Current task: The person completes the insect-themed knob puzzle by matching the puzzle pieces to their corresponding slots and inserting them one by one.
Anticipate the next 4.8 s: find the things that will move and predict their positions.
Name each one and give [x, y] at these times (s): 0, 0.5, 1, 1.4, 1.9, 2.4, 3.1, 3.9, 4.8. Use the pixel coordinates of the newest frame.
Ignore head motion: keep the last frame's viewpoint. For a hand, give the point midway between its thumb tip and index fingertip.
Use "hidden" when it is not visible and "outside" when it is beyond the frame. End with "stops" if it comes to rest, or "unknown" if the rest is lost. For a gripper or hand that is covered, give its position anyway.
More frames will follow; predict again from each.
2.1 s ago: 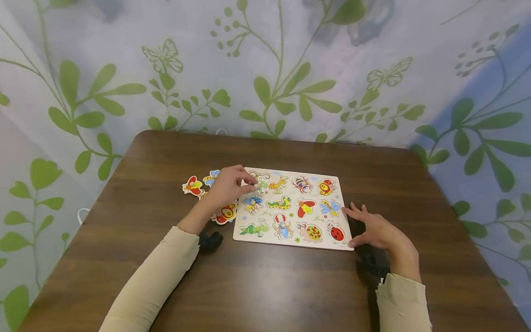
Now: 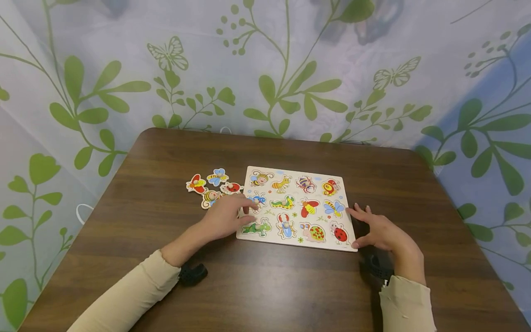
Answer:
red ladybug puzzle piece: [231, 187] [231, 187] [231, 187] [232, 187] [230, 185] [230, 183] [235, 180] [303, 204] [341, 232]
left hand: [258, 215] [233, 160] [234, 178] [235, 186] [234, 182] [234, 181] [240, 178] [310, 204] [346, 230]

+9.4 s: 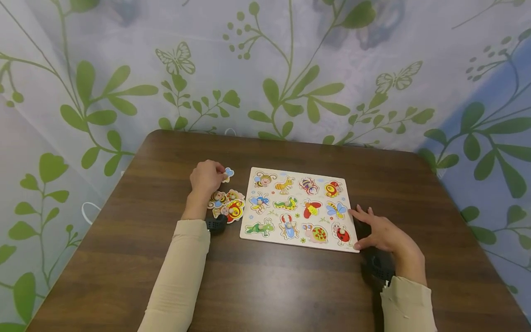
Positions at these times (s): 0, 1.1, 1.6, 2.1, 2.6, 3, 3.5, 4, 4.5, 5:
blue-winged dragonfly puzzle piece: [227, 174] [288, 181] [303, 190] [323, 196] [338, 202] [339, 205] [343, 209] [342, 209] [337, 209] [337, 209]
left hand: [229, 174] [293, 183] [308, 191] [325, 198] [344, 200] [344, 202] [346, 207] [345, 210] [341, 193] [252, 169]

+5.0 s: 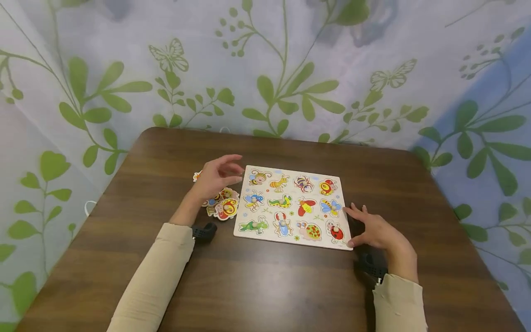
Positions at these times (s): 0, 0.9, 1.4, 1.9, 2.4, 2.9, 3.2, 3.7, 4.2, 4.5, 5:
red-winged yellow firefly puzzle piece: [197, 176] [203, 177] [204, 176] [206, 178] [208, 176] [209, 173] [228, 168] [267, 172] [276, 180] [278, 182] [308, 203]
left hand: [246, 167] [199, 160] [203, 166] [207, 167] [207, 167] [210, 166] [229, 160] [269, 163] [279, 170] [283, 171] [311, 194]

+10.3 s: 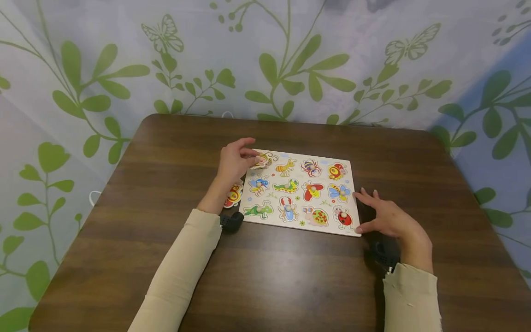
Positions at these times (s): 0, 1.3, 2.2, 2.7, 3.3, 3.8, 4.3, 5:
left hand: [260, 148] [269, 153] [267, 157] [267, 157] [263, 149] [239, 181] [238, 195] [234, 189]

